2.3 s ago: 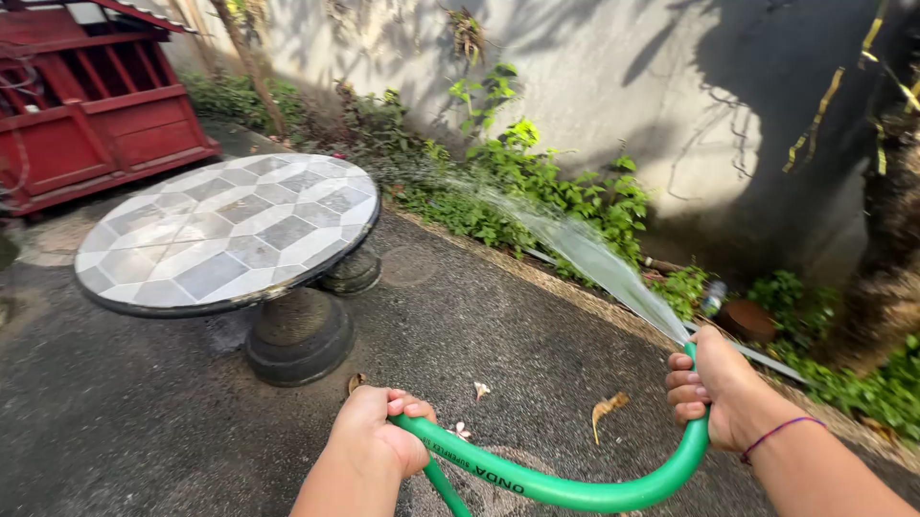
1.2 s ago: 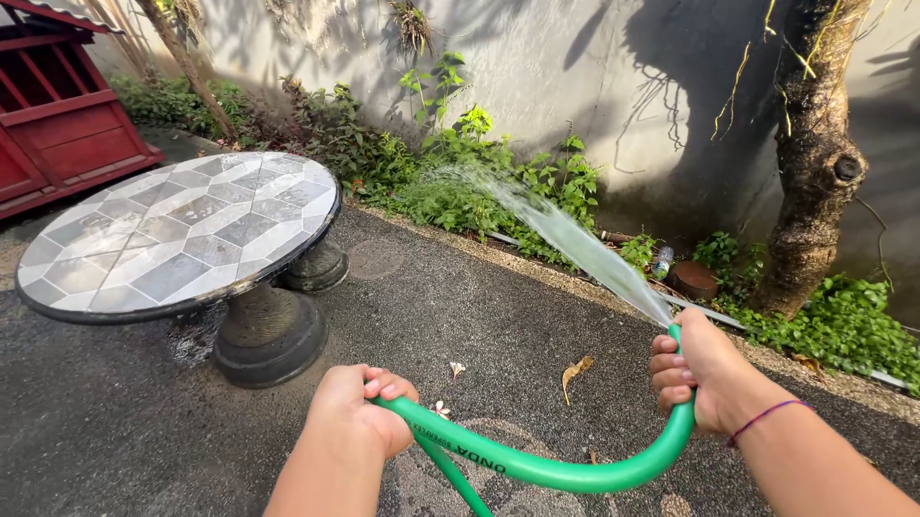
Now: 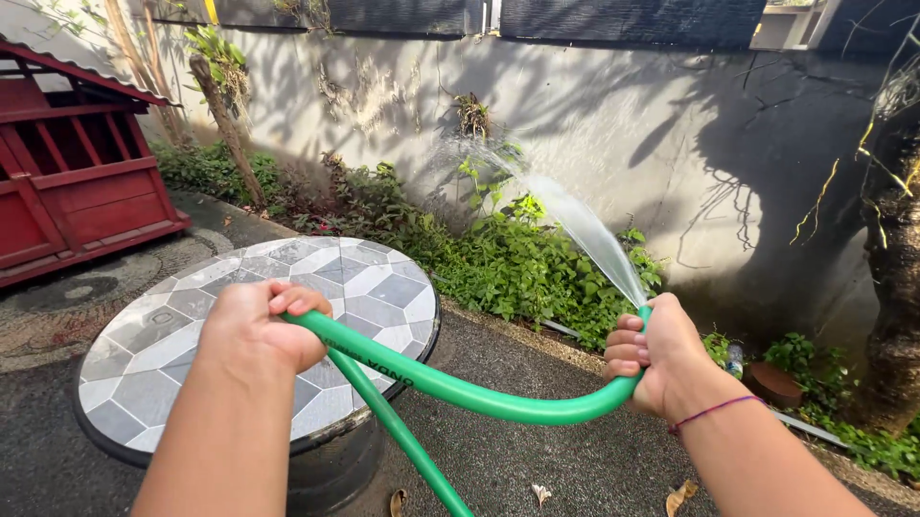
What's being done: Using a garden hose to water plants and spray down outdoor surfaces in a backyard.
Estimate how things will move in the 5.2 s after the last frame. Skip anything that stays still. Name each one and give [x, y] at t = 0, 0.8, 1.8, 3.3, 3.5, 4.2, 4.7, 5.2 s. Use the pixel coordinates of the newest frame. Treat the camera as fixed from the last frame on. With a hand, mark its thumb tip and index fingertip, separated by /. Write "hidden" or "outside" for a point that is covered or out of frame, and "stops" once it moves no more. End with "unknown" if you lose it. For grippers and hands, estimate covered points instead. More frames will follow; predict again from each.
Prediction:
green garden hose: [496, 405] [562, 463] [599, 483] [604, 488] [607, 485] [610, 494] [614, 515] outside
left hand: [286, 287]/[274, 290] [350, 346]/[347, 349] [378, 363]/[375, 362] [394, 373]/[386, 379] [395, 375]/[387, 380] [406, 382]/[396, 388] [411, 393]/[404, 402] [457, 461]/[454, 470]
right hand: [641, 308]/[641, 323] [721, 321]/[727, 344] [761, 336]/[768, 360] [773, 318]/[774, 343] [780, 309]/[781, 334] [784, 322]/[787, 346] [777, 350]/[777, 375] [792, 492]/[794, 514]

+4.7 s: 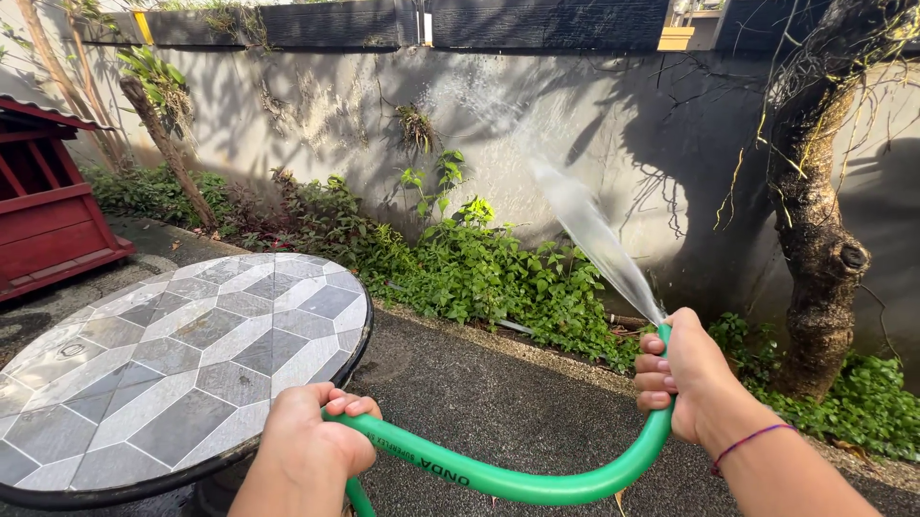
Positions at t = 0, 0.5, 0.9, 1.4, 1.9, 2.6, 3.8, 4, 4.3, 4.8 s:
green garden hose: [520, 487] outside outside outside outside outside outside outside outside outside
left hand: [337, 391]/[327, 400] [387, 454]/[381, 462] [402, 490]/[395, 496] [426, 489]/[421, 500] [525, 507]/[521, 511] [442, 495]/[442, 508] [520, 490]/[521, 496] [474, 482]/[472, 492] [417, 488]/[416, 499] [446, 476]/[446, 486]
right hand: [664, 324]/[661, 346] [691, 454]/[690, 473] [713, 472]/[711, 496] [756, 495]/outside outside outside outside outside [732, 499]/outside [810, 515]/outside

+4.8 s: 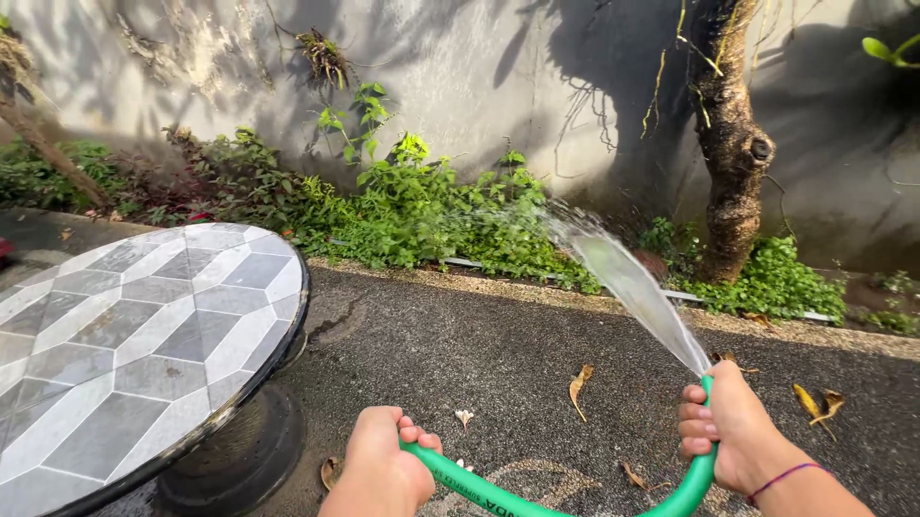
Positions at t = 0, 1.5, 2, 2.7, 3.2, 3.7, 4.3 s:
green garden hose: [515, 507] [477, 494] outside outside outside [573, 458] [505, 405]
left hand: [397, 412]/[396, 421] [423, 400]/[423, 408] [516, 414]/[512, 418] [663, 449]/[658, 458] [601, 409]/[599, 408] [484, 364]/[491, 372] [428, 316]/[443, 327]
right hand: [709, 372]/[701, 395] [679, 421]/[686, 454] outside outside outside [738, 381]/[750, 401] [634, 310]/[642, 324]

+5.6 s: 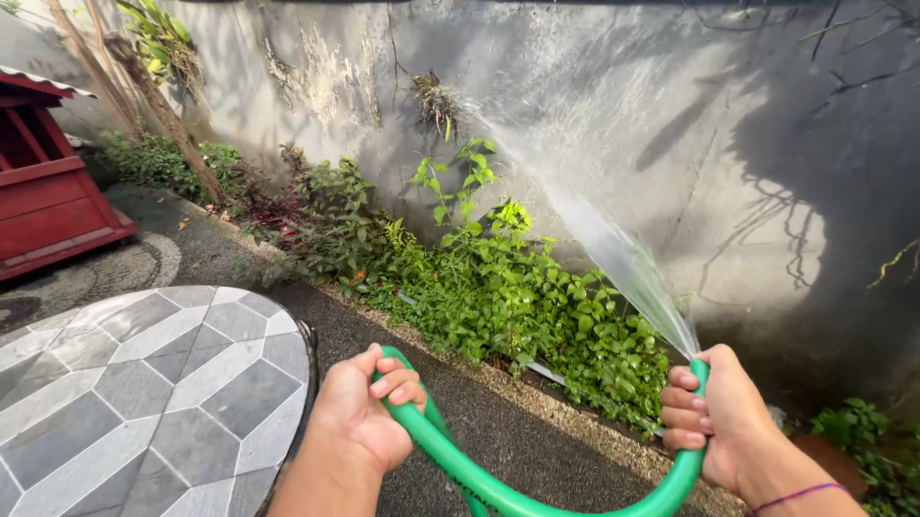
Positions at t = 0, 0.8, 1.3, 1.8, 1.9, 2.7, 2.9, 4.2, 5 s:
green garden hose: [525, 507] [498, 426] [459, 387] [400, 319] [384, 305] [363, 324] [384, 352] [346, 408] [339, 409]
left hand: [375, 346]/[383, 361] [384, 364]/[379, 367] [313, 309]/[311, 313] [256, 215]/[244, 220] [239, 198]/[227, 204] [223, 217]/[232, 227] [248, 259]/[260, 268] [286, 363]/[295, 364] [283, 367]/[292, 369]
right hand: [691, 358]/[695, 382] [599, 310]/[605, 325] [539, 288]/[542, 299] [484, 249]/[486, 260] [471, 241]/[473, 249] [444, 238]/[444, 249] [468, 251]/[468, 263] [511, 287]/[510, 305] [512, 295]/[515, 314]

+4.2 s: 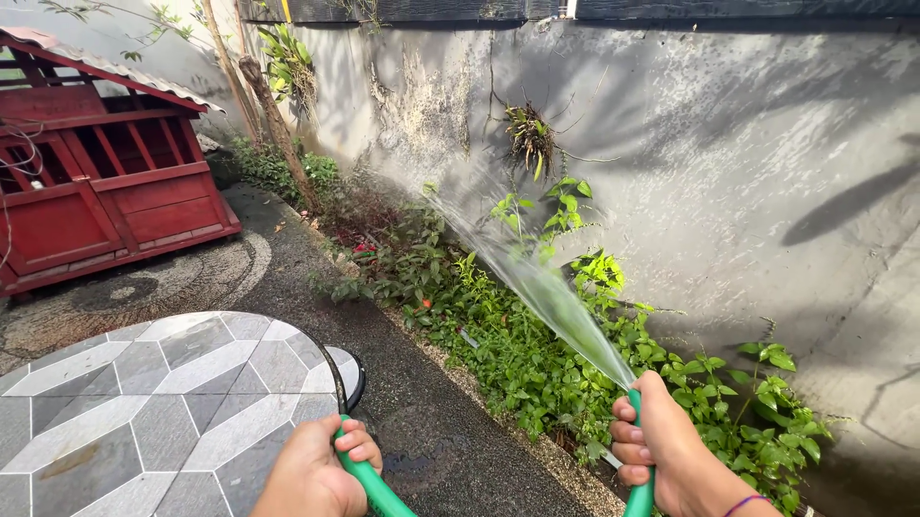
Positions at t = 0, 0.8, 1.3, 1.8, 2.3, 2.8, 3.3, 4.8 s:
green garden hose: [394, 507] [385, 509] outside outside outside outside outside outside
left hand: [337, 418]/[346, 424] [332, 426]/[341, 432] [333, 448]/[339, 452] [298, 476]/[304, 479] [325, 456]/[333, 464] [342, 462]/[348, 469] [349, 467]/[352, 470] [359, 444]/[365, 449]
right hand: [632, 386]/[630, 414] [633, 396]/[635, 427] [605, 416]/[612, 448] [626, 425]/[622, 452] [641, 418]/[637, 453] [666, 453]/[664, 487] [666, 454]/[665, 490] [667, 423]/[664, 456]

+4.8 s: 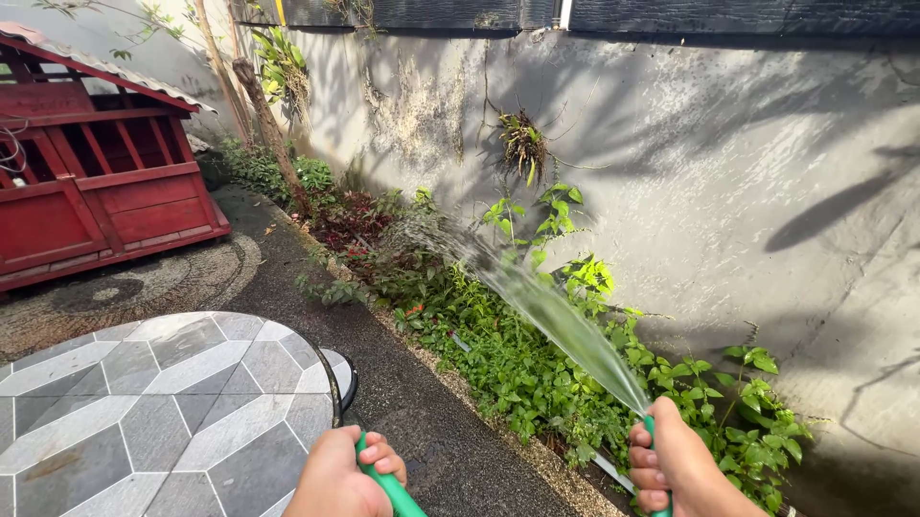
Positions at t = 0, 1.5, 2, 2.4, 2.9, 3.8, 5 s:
green garden hose: [407, 507] [454, 478] stops
left hand: [358, 433]/[364, 437] [402, 394]/[409, 403] [403, 396]/[410, 404] [403, 398]/[410, 405] [407, 399]/[414, 407] stops
right hand: [649, 408]/[646, 438] [736, 413]/[733, 439] [735, 412]/[729, 439] [737, 409]/[733, 436] [743, 415]/[738, 442] [740, 422]/[737, 449] [745, 426]/[740, 454]

